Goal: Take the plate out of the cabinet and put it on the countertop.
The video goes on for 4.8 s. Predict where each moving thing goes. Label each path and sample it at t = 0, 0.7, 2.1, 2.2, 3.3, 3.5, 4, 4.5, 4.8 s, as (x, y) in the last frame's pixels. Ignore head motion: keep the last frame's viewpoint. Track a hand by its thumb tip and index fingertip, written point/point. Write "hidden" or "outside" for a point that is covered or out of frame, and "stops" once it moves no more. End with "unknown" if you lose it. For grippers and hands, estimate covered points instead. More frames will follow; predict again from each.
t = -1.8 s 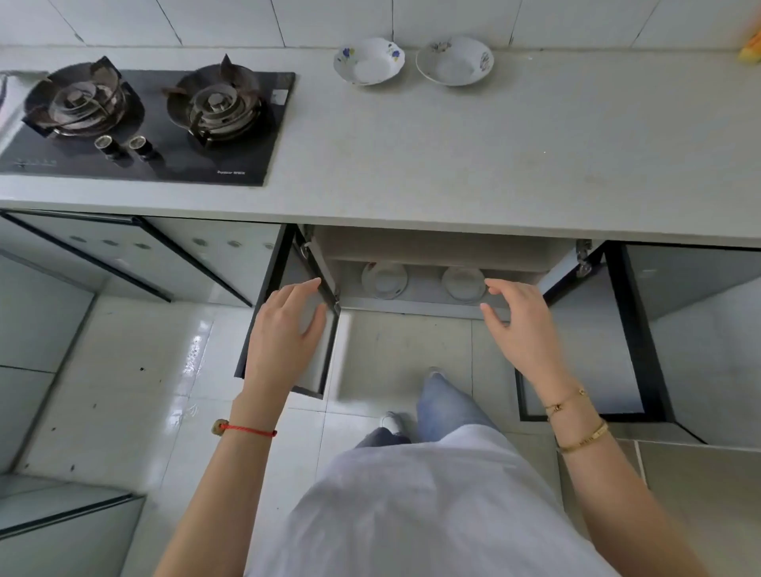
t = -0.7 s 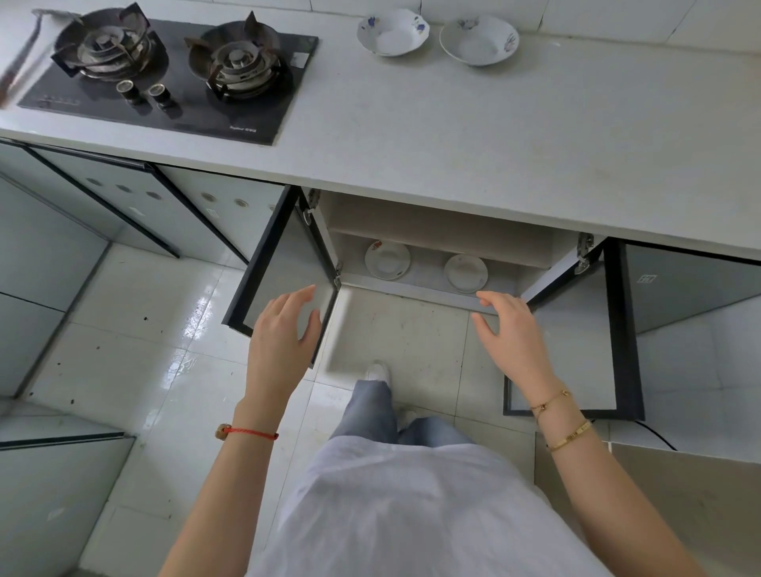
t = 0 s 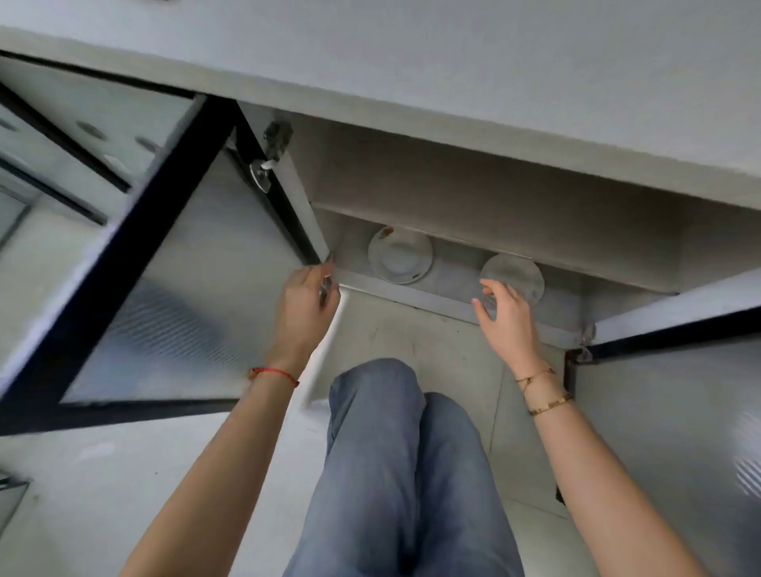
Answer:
white plate with orange flowers: (401, 253) (401, 253) (395, 288) (395, 291) (588, 486) hidden outside outside outside
left hand: (330, 288)/(330, 274) (364, 269)/(360, 258) (367, 295)/(368, 283) (365, 300)/(365, 288) (304, 565)/(293, 444) outside/(270, 436) (375, 30)/outside outside outside
right hand: (478, 302)/(484, 286) (433, 271)/(438, 264) (427, 299)/(427, 291) (428, 303)/(430, 296) outside outside outside outside outside

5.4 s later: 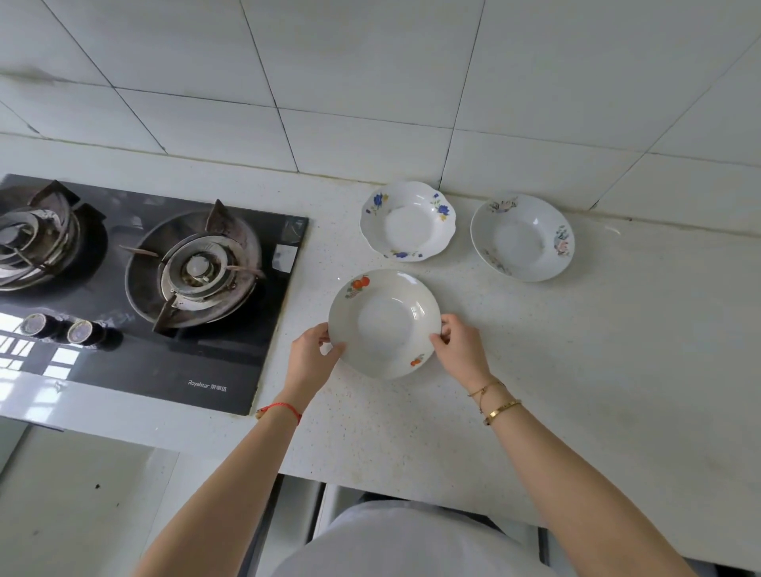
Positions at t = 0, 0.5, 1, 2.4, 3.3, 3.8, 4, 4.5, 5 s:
white plate with pink flowers: (485, 418) (485, 418) (485, 418) (485, 418) (485, 418) (485, 418) (485, 418) (481, 420) (477, 432)
left hand: (343, 341)/(338, 326) (335, 336)/(322, 315) (332, 363)/(326, 333) outside outside (455, 474)/(453, 462) (453, 450)/(450, 439) (458, 425)/(451, 416) (455, 440)/(453, 437)
right hand: (433, 336)/(435, 327) (447, 330)/(454, 313) (524, 361)/(526, 333) outside outside (523, 487)/(529, 475) (511, 463)/(514, 454) (502, 434)/(506, 433) (497, 447)/(501, 442)

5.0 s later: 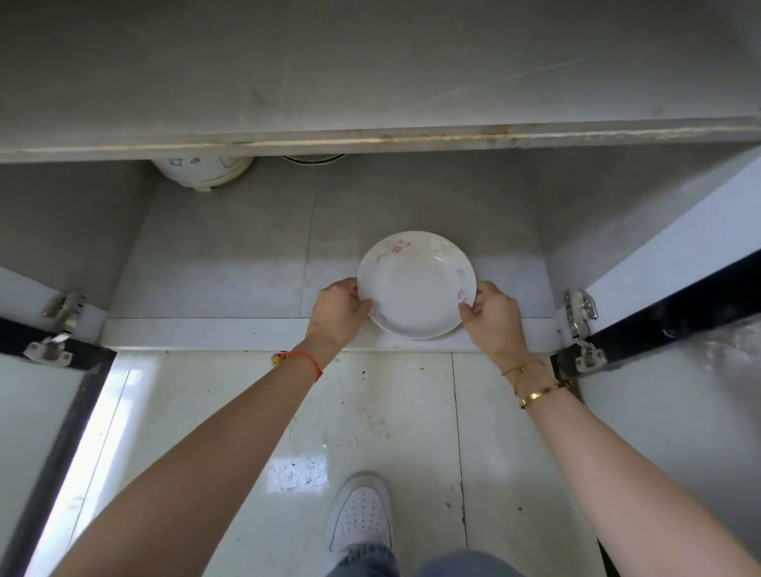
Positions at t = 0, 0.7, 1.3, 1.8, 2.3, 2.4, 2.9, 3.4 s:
white plate with pink flowers: (416, 284) (380, 330) hidden hidden hidden hidden hidden hidden
left hand: (364, 303)/(361, 300) (280, 373)/(289, 336) unknown
right hand: (462, 301)/(471, 294) (481, 377)/(484, 347) unknown

